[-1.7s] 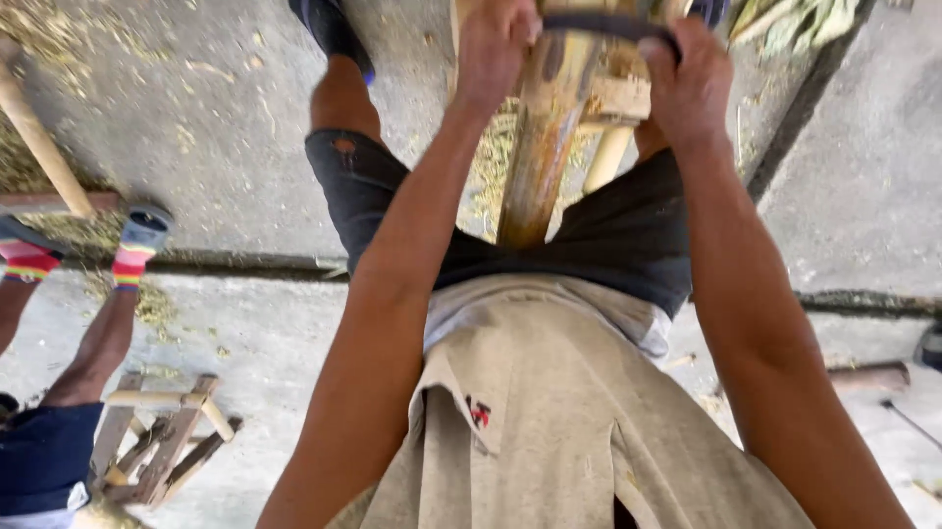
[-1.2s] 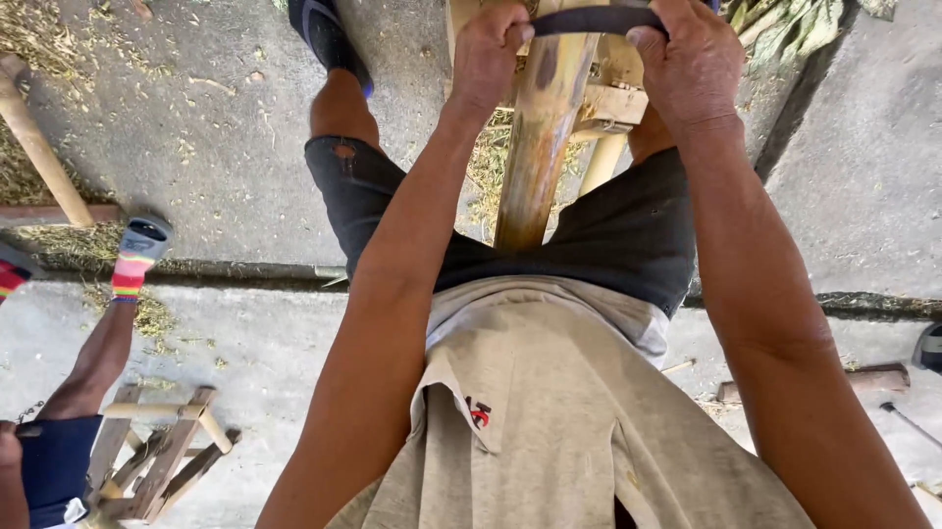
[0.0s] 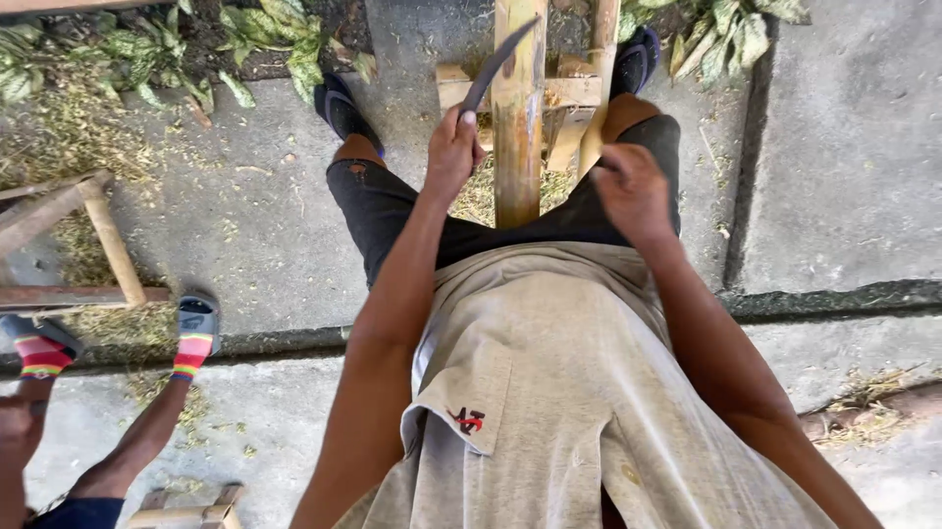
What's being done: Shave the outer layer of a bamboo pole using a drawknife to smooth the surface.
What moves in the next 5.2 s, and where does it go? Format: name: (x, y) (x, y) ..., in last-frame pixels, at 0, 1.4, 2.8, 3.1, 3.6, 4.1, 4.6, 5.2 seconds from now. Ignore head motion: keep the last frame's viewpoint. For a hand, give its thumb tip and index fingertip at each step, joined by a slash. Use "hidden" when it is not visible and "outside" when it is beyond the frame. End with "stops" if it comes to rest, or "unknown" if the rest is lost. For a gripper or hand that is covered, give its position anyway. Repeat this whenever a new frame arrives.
curved dark knife: (480, 85) (480, 77) (309, 89) (309, 89) (332, 113) (337, 86) (342, 76) (294, 108)
thick shaved bamboo pole: (520, 81) (520, 81) (520, 81) (520, 81) (520, 81) (520, 81) (506, 23) (494, 41)
left hand: (469, 111)/(478, 112) (475, 105)/(471, 112) (334, 127)/(334, 124) (325, 124)/(329, 127) (345, 136)/(349, 137) (354, 108)/(357, 114) (358, 100)/(360, 105) (319, 132)/(324, 134)
right hand: (598, 173)/(602, 154) (662, 307)/(660, 301) (592, 93)/(614, 60) (467, 25)/outside (456, 25)/outside (485, 111)/(484, 95) (510, 122)/(521, 101) (488, 131)/(496, 116)

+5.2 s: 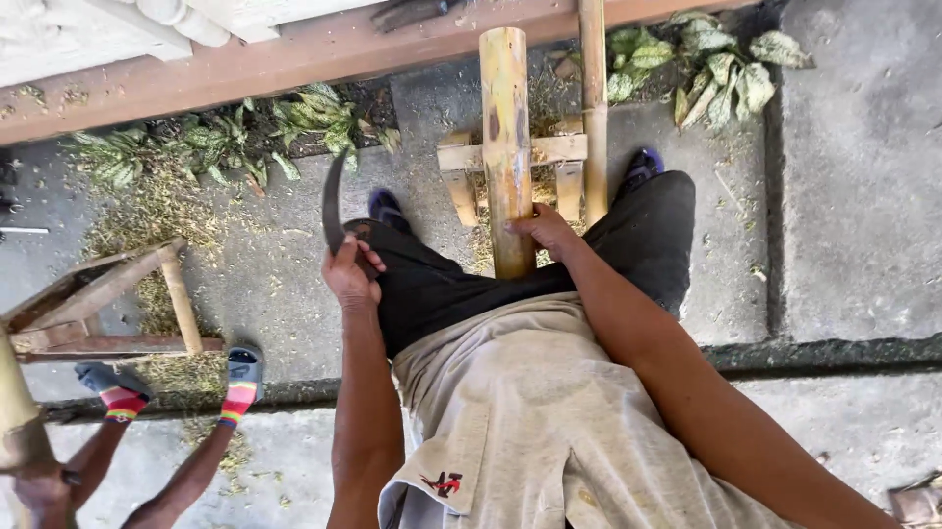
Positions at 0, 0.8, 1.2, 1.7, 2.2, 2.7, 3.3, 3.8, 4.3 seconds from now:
curved dark knife: (331, 217) (364, 200) (366, 212) (369, 212) (376, 215) (390, 214) (392, 202) (392, 201) (370, 187)
left hand: (352, 237)/(357, 238) (375, 223)/(377, 224) (380, 233)/(382, 234) (380, 230)/(385, 240) (390, 233)/(393, 240) (399, 233)/(400, 240) (402, 218)/(404, 225) (401, 218)/(403, 231) (399, 221)/(395, 218)
right hand: (508, 227)/(517, 212) (510, 232)/(512, 214) (497, 240)/(539, 214) (495, 241)/(537, 220) (491, 244)/(534, 211) (492, 237)/(530, 205) (500, 247)/(540, 214) (500, 251)/(536, 221) (687, 228)/(700, 214)

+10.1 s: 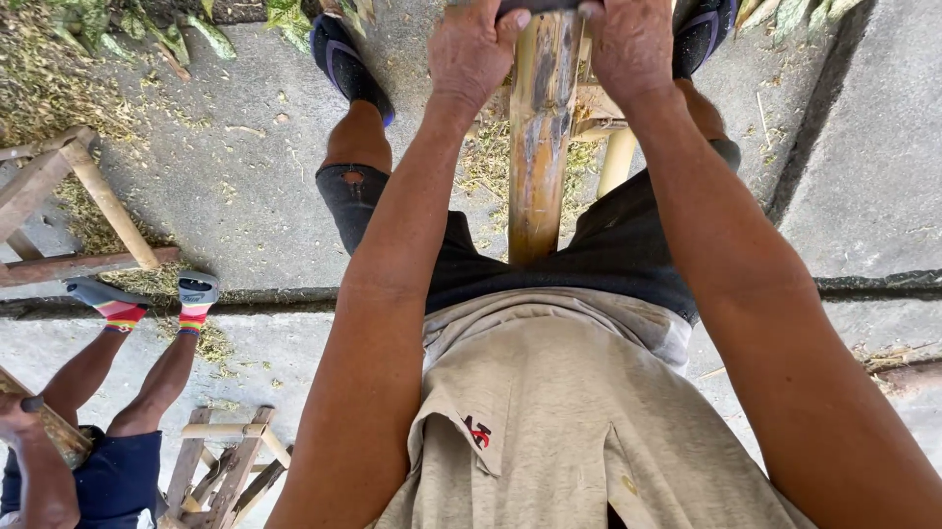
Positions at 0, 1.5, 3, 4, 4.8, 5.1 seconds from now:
curved dark knife: (533, 4) (532, 8) (488, 56) (556, 137) (532, 150) (533, 96)
left hand: (522, 9)/(505, 13) (524, 12)/(511, 3) (490, 110)/(489, 109) (522, 184)/(530, 144) (491, 124)/(495, 123) (482, 87)/(490, 81)
right hand: (591, 4)/outside (608, 19)/(605, 18) (708, 106)/(740, 91) (687, 158)/(719, 129) (672, 148)/(720, 114) (670, 150)/(715, 118)

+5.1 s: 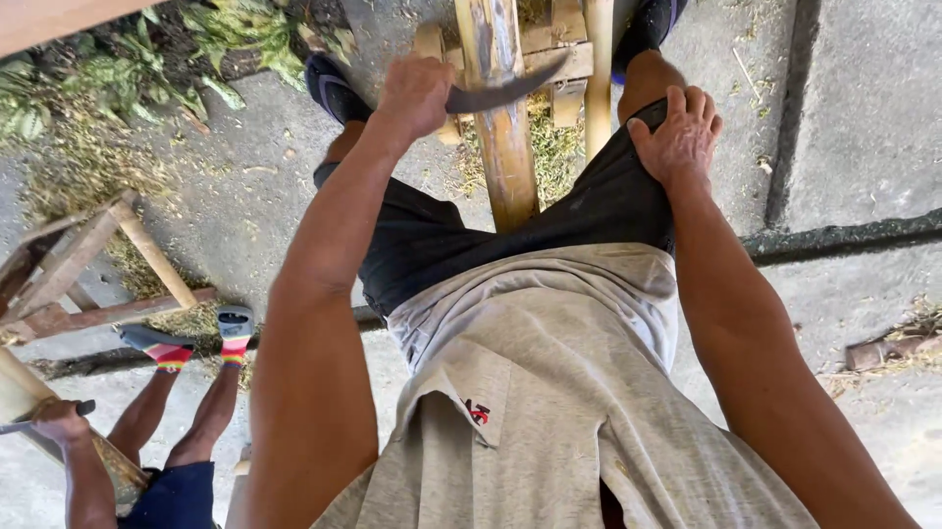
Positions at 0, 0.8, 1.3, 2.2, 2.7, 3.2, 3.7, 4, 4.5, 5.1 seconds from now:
curved dark knife: (487, 98) (488, 143) (483, 119) (477, 119) (478, 104) (473, 128) (482, 102) (484, 111) (480, 148) (465, 112)
left hand: (438, 98)/(443, 92) (439, 111)/(447, 113) (442, 118)/(445, 116) (430, 104)/(434, 103) (439, 107)/(441, 105) (440, 115)/(436, 117) (435, 122)/(430, 111) (442, 139)/(434, 134) (431, 144)/(432, 138) (424, 134)/(424, 126)

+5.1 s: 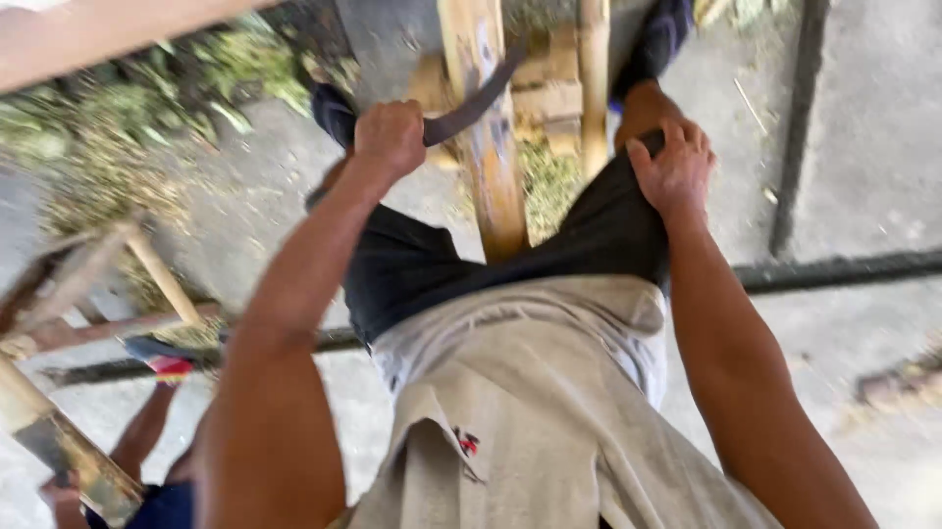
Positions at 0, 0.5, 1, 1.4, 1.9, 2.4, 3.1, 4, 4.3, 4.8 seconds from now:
curved dark knife: (459, 118) (474, 107) (480, 144) (484, 127) (482, 126) (468, 105) (386, 146) (387, 131) (397, 128) (379, 143)
left hand: (417, 139)/(417, 130) (424, 135)/(428, 131) (427, 137)/(435, 132) (431, 116)/(439, 115) (430, 113)/(427, 117) (421, 100)/(418, 101) (408, 193)/(413, 190) (372, 164)/(406, 175) (387, 165)/(411, 185) (380, 176)/(400, 186)
right hand: (634, 142)/(669, 115) (634, 150)/(666, 124) (639, 141)/(671, 116) (639, 141)/(672, 115) (639, 137)/(668, 113) (642, 135)/(672, 111) (673, 119)/(710, 93) (685, 309)/(687, 317) (681, 331)/(686, 330) (697, 291)/(693, 288)

